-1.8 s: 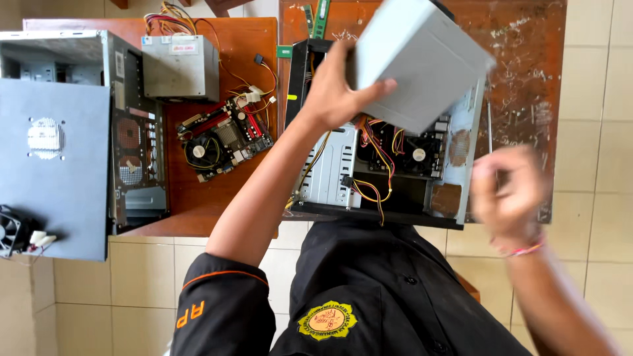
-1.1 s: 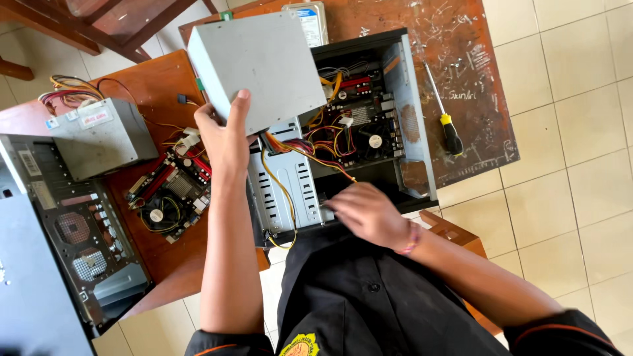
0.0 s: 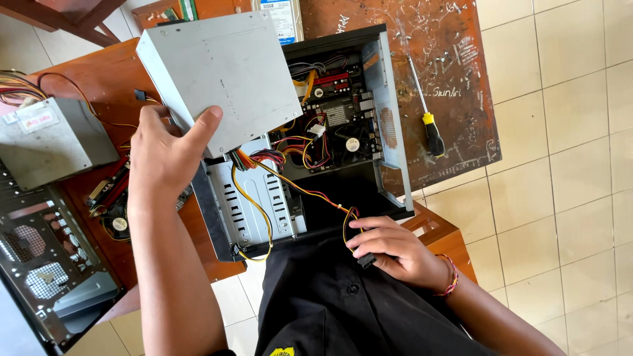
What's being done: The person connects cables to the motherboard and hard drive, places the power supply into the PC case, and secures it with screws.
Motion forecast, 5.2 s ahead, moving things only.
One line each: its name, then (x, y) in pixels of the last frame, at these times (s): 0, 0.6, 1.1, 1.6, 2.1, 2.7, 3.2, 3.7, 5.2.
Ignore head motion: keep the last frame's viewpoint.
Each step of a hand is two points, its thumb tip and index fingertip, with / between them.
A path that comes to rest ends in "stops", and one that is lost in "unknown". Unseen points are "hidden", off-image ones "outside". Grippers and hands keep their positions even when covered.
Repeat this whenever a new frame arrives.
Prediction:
light grey power supply with cables: (222, 81) (222, 82) (222, 84) (222, 84) (223, 84) (224, 84) (224, 90) (226, 99) (222, 93)
left hand: (216, 110)/(168, 116) (217, 113)/(170, 114) (221, 110)/(172, 117) (222, 112)/(172, 116) (222, 112)/(173, 118) (226, 114)/(176, 121) (226, 116)/(177, 121) (222, 118)/(180, 128) (224, 117)/(178, 127)
right hand: (370, 260)/(354, 256) (385, 227)/(372, 222) (416, 189)/(423, 171) (407, 195)/(414, 177) (405, 191)/(410, 175) (396, 194)/(398, 180) (394, 182)/(392, 172) (381, 186)/(379, 181) (348, 227)/(341, 233)

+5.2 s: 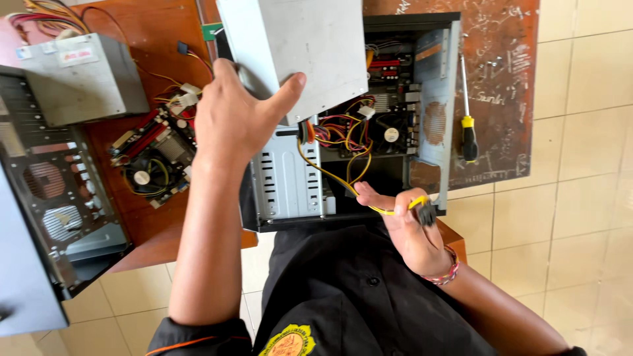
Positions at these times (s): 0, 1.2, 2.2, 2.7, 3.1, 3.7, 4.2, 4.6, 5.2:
light grey power supply with cables: (297, 54) (338, 47) (442, 143) (438, 153) (428, 178) (400, 202) (396, 190) stops
left hand: (298, 79)/(240, 83) (354, 99)/(285, 69) (404, 237)/(412, 226) (369, 217)/(329, 212) (348, 225)/(331, 197) (368, 237)/(370, 199) (326, 209)/(334, 183) (338, 196)/(343, 190) (353, 197)/(352, 180)
right hand: (405, 213)/(396, 218) (432, 212)/(422, 213) (438, 183)/(435, 77) (439, 185)/(426, 95) (434, 214)/(436, 134) (407, 225)/(399, 169) (394, 225)/(389, 167) (391, 221)/(389, 165) (445, 192)/(439, 176)

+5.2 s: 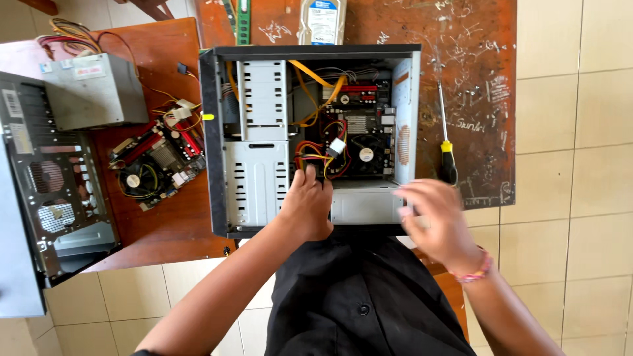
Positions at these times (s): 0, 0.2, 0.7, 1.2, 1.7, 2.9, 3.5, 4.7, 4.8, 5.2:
light grey power supply with cables: (364, 203) (367, 204) (361, 203) (368, 204) (373, 203) (367, 205) (370, 205) (380, 196) stops
left hand: (323, 210)/(324, 193) (354, 208)/(330, 194) (374, 190)/(335, 183) (382, 187)/(343, 185) (385, 189)/(354, 185) (373, 177)/(346, 185) (365, 177)/(342, 179) (358, 237)/(340, 209) (358, 240)/(343, 209) (303, 245)/(301, 218)
right hand: (404, 207)/(398, 192) (454, 203)/(450, 190) (403, 212)/(395, 203) (418, 210)/(406, 202) (424, 212)/(410, 201) (395, 239)/(406, 203) (414, 220)/(409, 205) (418, 204)/(414, 204) (424, 201)/(418, 200) (363, 212)/(347, 192)

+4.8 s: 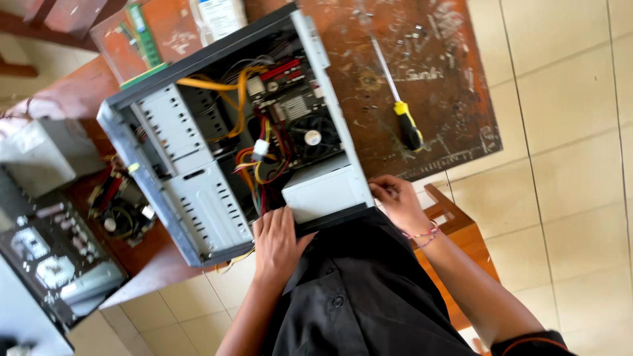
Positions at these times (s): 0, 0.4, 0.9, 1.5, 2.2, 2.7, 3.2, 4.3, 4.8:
light grey power supply with cables: (323, 189) (291, 203) (287, 204) (297, 206) (313, 192) (307, 191) (300, 191) (310, 185) (307, 184)
left hand: (313, 238)/(289, 211) (245, 263)/(230, 240) (268, 254)/(204, 216) (266, 245)/(203, 212) (305, 189)/(292, 198) (309, 188)/(294, 202) (313, 214)/(273, 170) (312, 207)/(290, 190) (317, 197)/(296, 179)
right hand: (372, 183)/(369, 182) (289, 219)/(266, 204) (281, 218)/(283, 199) (278, 209)/(290, 199) (361, 177)/(347, 177) (355, 193)/(352, 180) (364, 193)/(366, 187) (372, 215)/(377, 192) (363, 178)/(352, 169)

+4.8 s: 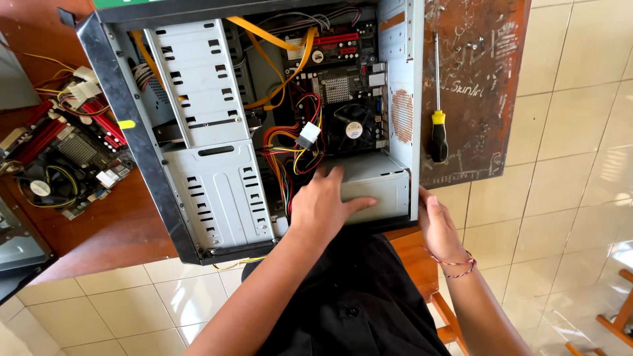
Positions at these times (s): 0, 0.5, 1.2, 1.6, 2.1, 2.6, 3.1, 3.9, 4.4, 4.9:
light grey power supply with cables: (368, 190) (372, 189) (377, 185) (352, 193) (329, 196) (320, 195) (322, 196) (321, 198) (323, 197) (336, 199)
left hand: (373, 205)/(339, 177) (373, 202)/(346, 175) (370, 244)/(333, 175) (324, 242)/(316, 193) (308, 242)/(297, 210) (302, 244)/(293, 216) (307, 243)/(294, 217) (305, 243)/(294, 224) (306, 242)/(298, 212) (334, 240)/(301, 203)
right hand: (427, 193)/(403, 178) (425, 207)/(415, 189) (408, 232)/(425, 189) (407, 238)/(410, 200) (408, 197)/(403, 193) (415, 204)/(405, 198) (416, 185)/(413, 180) (404, 197)/(398, 198) (404, 198)/(398, 196) (415, 196)/(406, 197)

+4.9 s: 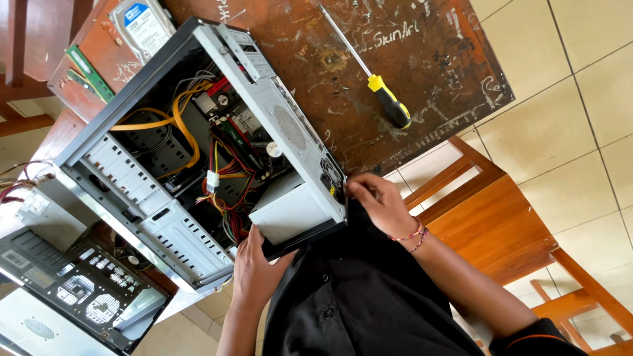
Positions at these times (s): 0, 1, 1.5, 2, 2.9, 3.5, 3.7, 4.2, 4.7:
light grey power supply with cables: (290, 211) (282, 207) (283, 208) (281, 209) (278, 214) (273, 204) (271, 196) (249, 211) (209, 227)
left hand: (295, 251)/(258, 226) (272, 217)/(242, 208) (289, 229)/(251, 201) (266, 227)/(236, 205) (281, 241)/(240, 200) (281, 231)/(278, 171) (278, 229)/(260, 166) (245, 259)/(200, 205) (194, 263)/(171, 176)
right hand: (350, 185)/(345, 188) (362, 183)/(354, 174) (326, 218)/(333, 191) (351, 191)/(345, 181) (334, 183)/(314, 185) (331, 195)/(296, 194) (330, 195)/(298, 185) (364, 182)/(348, 170) (246, 254)/(200, 172)

